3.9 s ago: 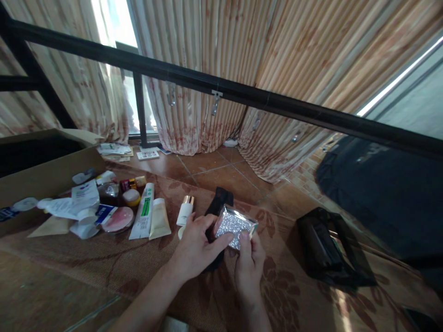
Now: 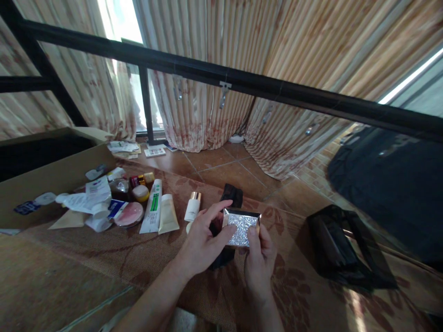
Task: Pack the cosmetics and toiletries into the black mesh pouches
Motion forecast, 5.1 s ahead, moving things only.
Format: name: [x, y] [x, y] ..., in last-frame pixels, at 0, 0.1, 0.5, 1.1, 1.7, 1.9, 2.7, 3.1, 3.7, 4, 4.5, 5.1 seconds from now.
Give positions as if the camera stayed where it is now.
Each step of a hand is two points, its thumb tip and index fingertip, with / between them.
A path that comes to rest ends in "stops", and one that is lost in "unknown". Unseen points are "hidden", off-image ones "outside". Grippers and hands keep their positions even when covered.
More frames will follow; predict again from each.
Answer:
glittery square compact: [241, 229] [242, 230] [241, 229] [239, 230] [238, 229] [237, 227] [240, 224] [243, 229] [240, 220] stops
left hand: [233, 227]/[231, 204] [233, 227]/[232, 205] [234, 228]/[233, 207] [230, 229]/[228, 206] [226, 229]/[226, 208] [225, 226]/[225, 206] [228, 234]/[225, 205] [234, 242]/[229, 210] [232, 226]/[228, 201] [233, 229]/[226, 203] stops
right hand: [251, 229]/[243, 231] [250, 229]/[243, 229] [251, 229]/[246, 225] [251, 229]/[254, 219] [248, 229]/[253, 219] [250, 229]/[254, 219] [250, 230]/[254, 219] [255, 234]/[253, 220] [253, 224]/[253, 211] [252, 225]/[251, 218] [251, 221]/[251, 214] [253, 222]/[251, 214]

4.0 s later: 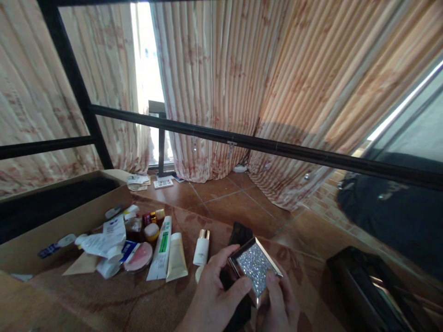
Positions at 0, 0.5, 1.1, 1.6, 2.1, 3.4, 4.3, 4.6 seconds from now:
left hand: [249, 280]/[240, 247] [249, 276]/[241, 245] [249, 279]/[242, 247] [249, 280]/[243, 247] [249, 281]/[244, 247] [231, 254]/[233, 244] [216, 249]/[216, 241] [203, 249]/[209, 233]

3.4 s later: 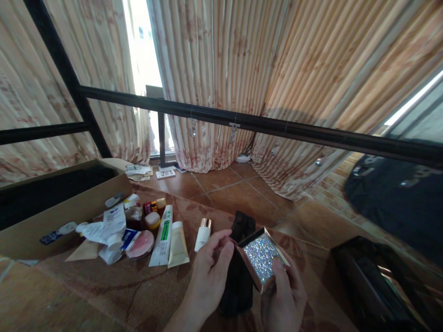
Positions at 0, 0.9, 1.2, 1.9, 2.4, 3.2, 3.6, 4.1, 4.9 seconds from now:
glittery square compact: [262, 257] [262, 257] [264, 256] [269, 250] [269, 250] [260, 250] [259, 251] [247, 256] [231, 252]
small black mesh pouch: [237, 267] [237, 267] [237, 267] [237, 267] [237, 267] [239, 267] [238, 265] [238, 268] [229, 263]
left hand: [232, 244]/[235, 234] [216, 239]/[216, 230] [202, 238]/[209, 223] [221, 250]/[221, 232] [228, 251]/[227, 239] [225, 264]/[237, 248] [220, 261]/[232, 243] [219, 262]/[231, 242] [218, 266]/[231, 245]
right hand: [275, 256]/[273, 249] [276, 257]/[275, 250] [277, 259]/[274, 250] [280, 257]/[283, 249] [279, 257]/[286, 246] [269, 256]/[276, 245] [268, 259]/[277, 245] [256, 258]/[256, 249] [232, 251]/[236, 249]

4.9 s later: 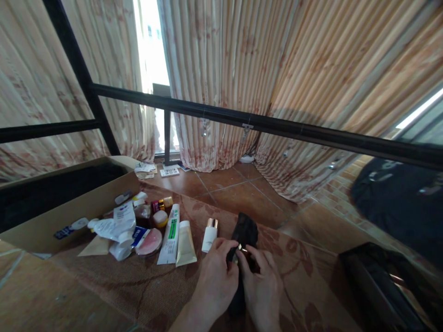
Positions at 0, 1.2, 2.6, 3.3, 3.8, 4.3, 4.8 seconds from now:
cream tube with white cap: [186, 244] [186, 244] [186, 244] [188, 245] [193, 238] [199, 227] [210, 229]
small black mesh pouch: [239, 264] [249, 264] [245, 266] stops
left hand: [228, 266]/[241, 245] [232, 263]/[243, 242] [212, 236]/[214, 227] [187, 239]/[183, 233] [191, 246]/[190, 238] [203, 231]/[199, 225] [218, 235]/[214, 220]
right hand: [241, 252]/[244, 250] [264, 254]/[261, 245] stops

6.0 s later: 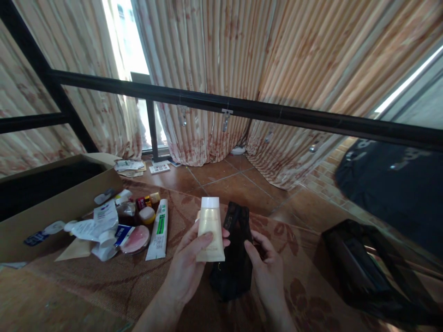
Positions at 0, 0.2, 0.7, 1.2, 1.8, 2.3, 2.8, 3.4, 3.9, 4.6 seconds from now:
cream tube with white cap: [210, 230] [209, 229] [206, 228] [204, 226] [202, 226] [200, 227] [204, 230] stops
left hand: [214, 232]/[219, 225] [213, 231]/[219, 225] [196, 220]/[216, 221] [195, 220]/[211, 217] [194, 220]/[209, 218] [195, 220]/[205, 218] [202, 223]/[209, 221] [203, 224]/[210, 222] [210, 227]/[213, 226] [216, 233]/[213, 229]

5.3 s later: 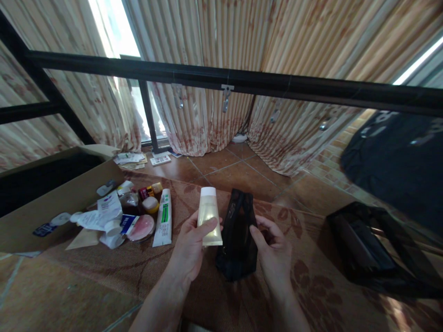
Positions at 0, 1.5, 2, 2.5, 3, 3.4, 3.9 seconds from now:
cream tube with white cap: [209, 218] [194, 211] [187, 219] [187, 230] [194, 230] [195, 230] hidden
left hand: [220, 218]/[217, 215] [200, 206]/[200, 210] [190, 221]/[190, 214] [186, 227]/[186, 223] [193, 226]/[191, 222] [194, 221]/[193, 215] [202, 214]/[203, 206]

